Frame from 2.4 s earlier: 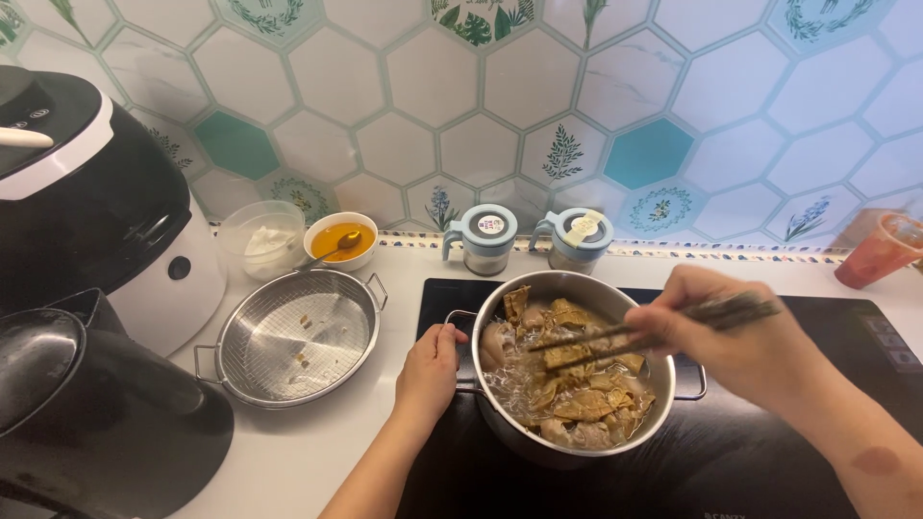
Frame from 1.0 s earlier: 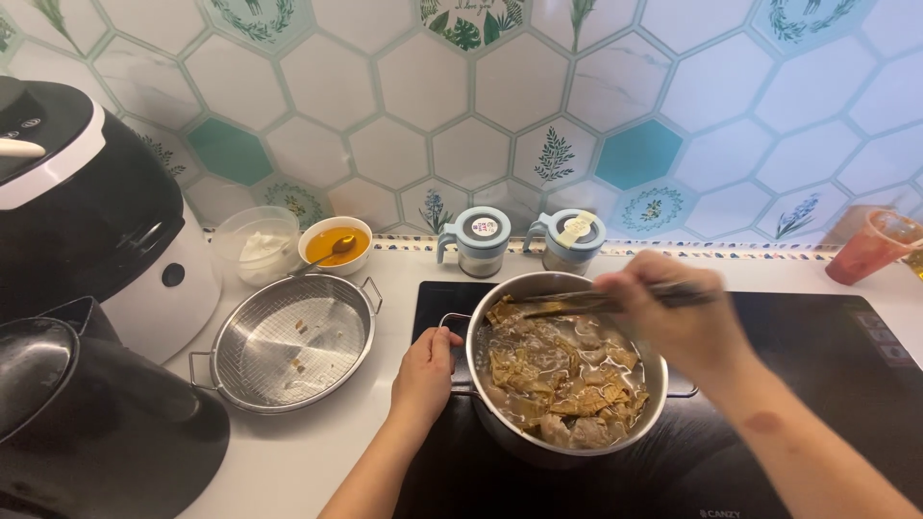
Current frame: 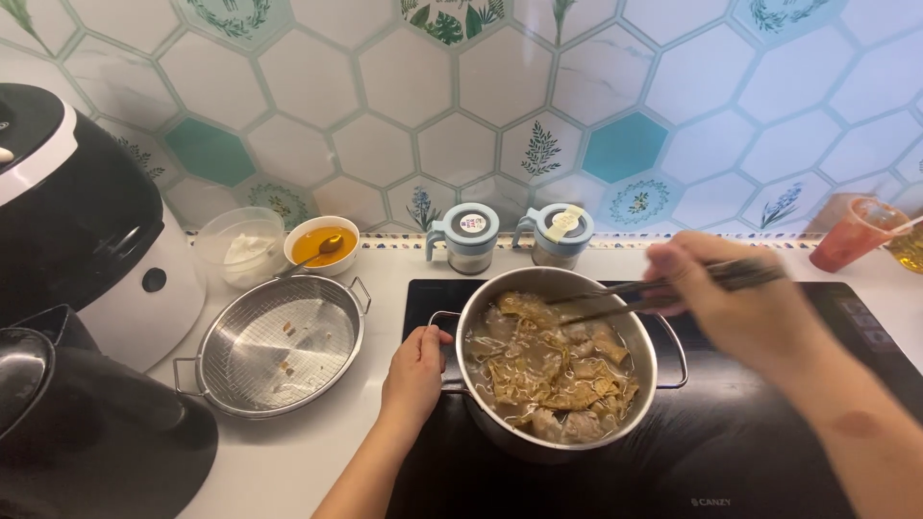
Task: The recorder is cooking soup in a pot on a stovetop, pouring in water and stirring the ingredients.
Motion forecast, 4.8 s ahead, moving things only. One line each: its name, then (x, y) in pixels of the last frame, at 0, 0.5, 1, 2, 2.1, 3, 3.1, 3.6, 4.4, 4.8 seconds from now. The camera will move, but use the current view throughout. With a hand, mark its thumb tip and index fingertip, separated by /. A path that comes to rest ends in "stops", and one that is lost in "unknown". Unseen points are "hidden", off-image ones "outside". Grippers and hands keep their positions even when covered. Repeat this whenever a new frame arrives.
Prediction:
pair of dark chopsticks: (663, 291) (655, 319) (646, 350) (646, 336) (660, 329) (622, 351) (633, 342) (650, 336) (680, 307) (604, 395)
right hand: (653, 256)/(650, 279) (635, 292)/(623, 301) (621, 297)/(632, 335) (626, 312)/(635, 335) (633, 299)/(646, 325) (623, 321)/(619, 336) (620, 323)/(622, 340) (642, 296)/(637, 314) (674, 274)/(668, 292) (589, 405)/(603, 398)

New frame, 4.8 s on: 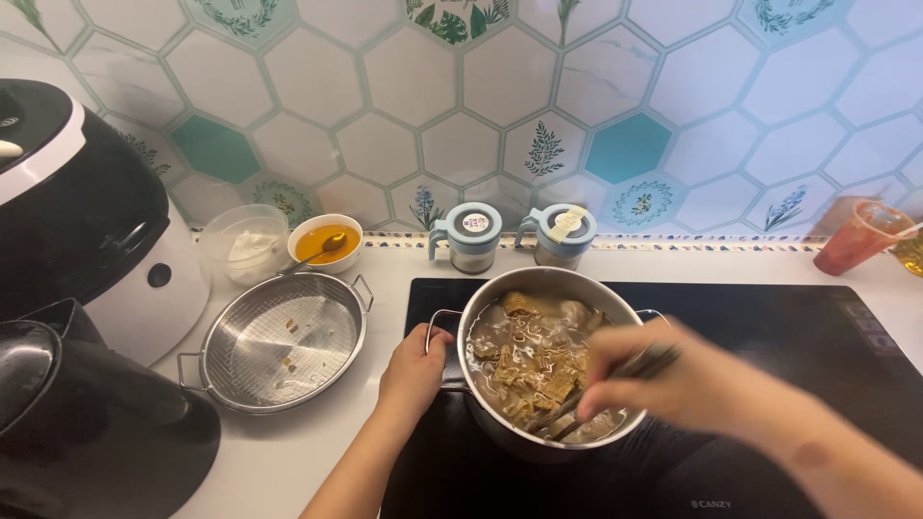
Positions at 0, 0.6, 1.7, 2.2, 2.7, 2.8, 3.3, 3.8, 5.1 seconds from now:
pair of dark chopsticks: (603, 392) (579, 350) (626, 341) (556, 329) (590, 296) (585, 314) (638, 339) (699, 329) (666, 363)
right hand: (588, 402)/(602, 395) (560, 339)/(571, 343) (605, 318)/(622, 341) (536, 317)/(545, 327) (592, 290)/(592, 296) (570, 310)/(579, 313) (633, 318)/(628, 329) (702, 280)/(695, 298) (652, 334)/(648, 349)

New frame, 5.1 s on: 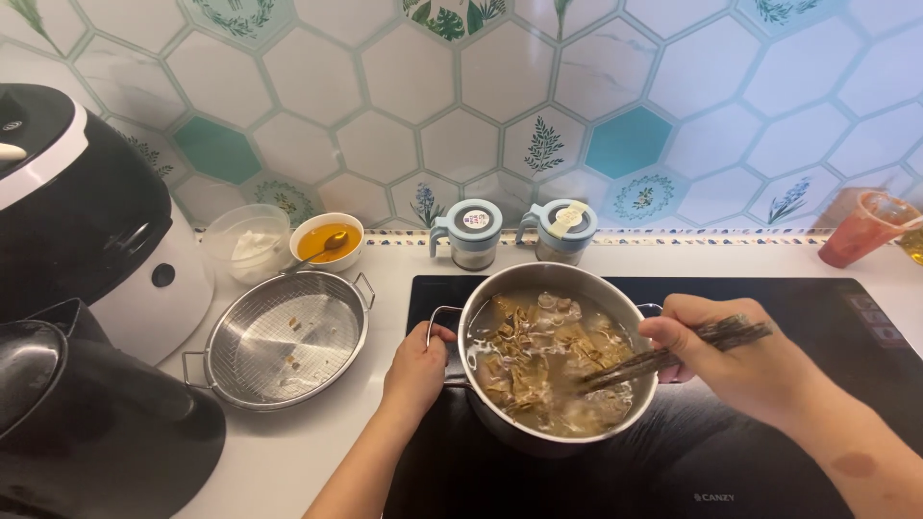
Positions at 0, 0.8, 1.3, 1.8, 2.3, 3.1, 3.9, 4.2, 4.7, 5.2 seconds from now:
pair of dark chopsticks: (669, 356) (677, 350) (628, 350) (685, 310) (629, 318) (621, 299) (564, 349) (621, 294) (647, 277) (610, 306)
right hand: (654, 327)/(650, 343) (664, 295)/(670, 338) (621, 312)/(620, 335) (709, 273)/(688, 295) (640, 297)/(634, 308) (609, 285)/(607, 297) (561, 337)/(554, 343) (618, 262)/(610, 284) (650, 244)/(642, 265) (617, 272)/(606, 292)

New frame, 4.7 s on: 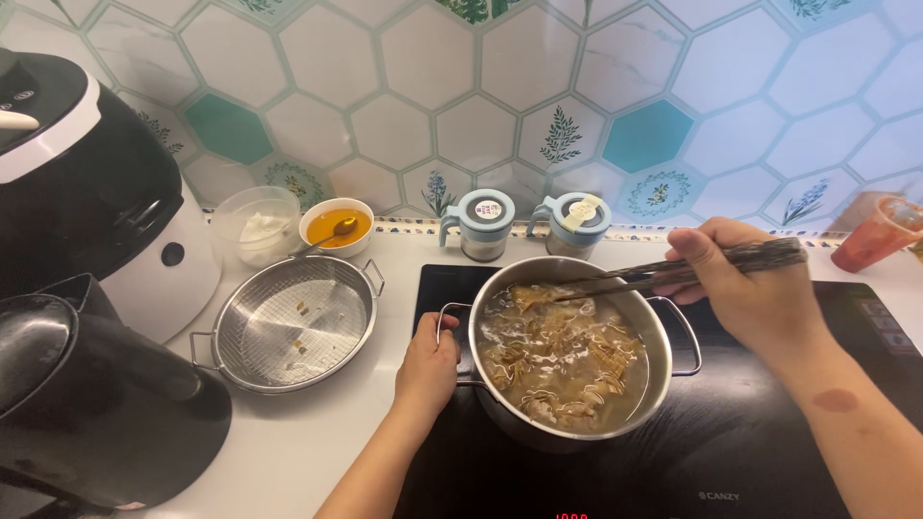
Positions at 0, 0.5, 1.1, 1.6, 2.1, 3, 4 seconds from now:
pair of dark chopsticks: (671, 272) (631, 301) (685, 285) (652, 303) (613, 310) (627, 318) (654, 276)
right hand: (675, 240)/(665, 261) (641, 266)/(627, 287) (676, 236)/(672, 259) (655, 263)/(643, 283) (616, 282)/(601, 293) (623, 296)/(615, 308) (645, 263)/(638, 263)

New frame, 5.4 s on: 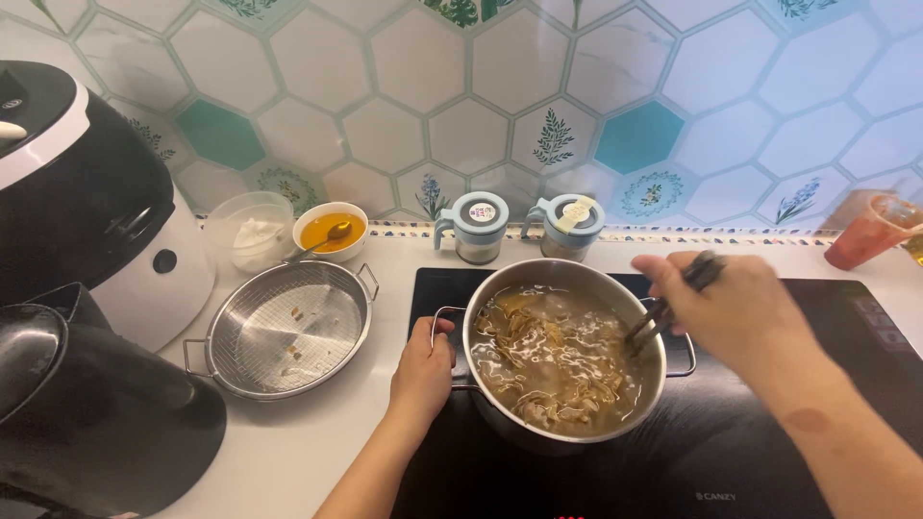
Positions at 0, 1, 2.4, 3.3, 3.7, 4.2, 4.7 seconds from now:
pair of dark chopsticks: (671, 304) (630, 320) (629, 327) (626, 326) (612, 327) (677, 291) (601, 420)
right hand: (647, 263)/(649, 275) (612, 305)/(611, 317) (603, 300)/(598, 315) (597, 306)/(602, 325) (600, 296)/(599, 320) (679, 246)/(672, 276) (549, 439)/(563, 424)

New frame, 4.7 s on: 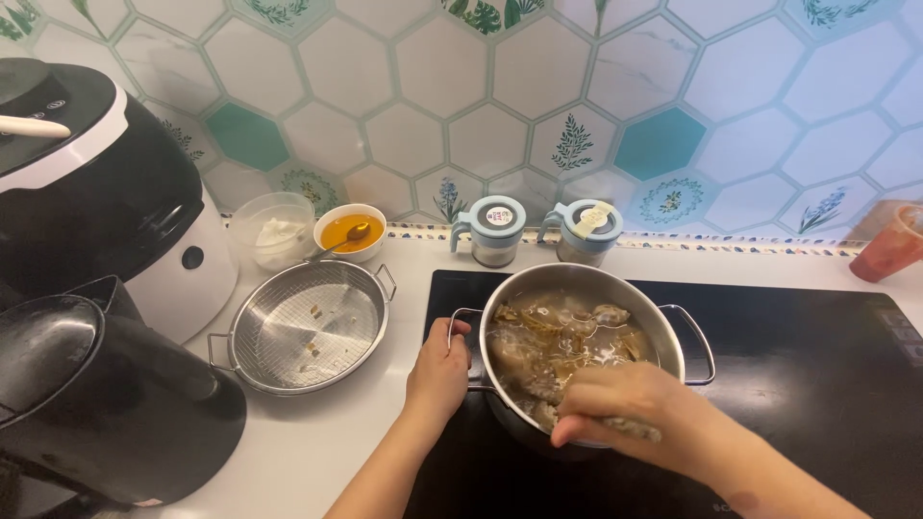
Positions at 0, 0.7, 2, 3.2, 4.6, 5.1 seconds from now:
pair of dark chopsticks: (613, 424) (608, 389) (660, 306) (673, 301) (694, 308) (719, 297)
right hand: (561, 441)/(575, 426) (587, 411)/(594, 398) (682, 254)/(667, 286) (678, 264)/(668, 288) (677, 263)/(689, 291) (704, 251)/(699, 282)

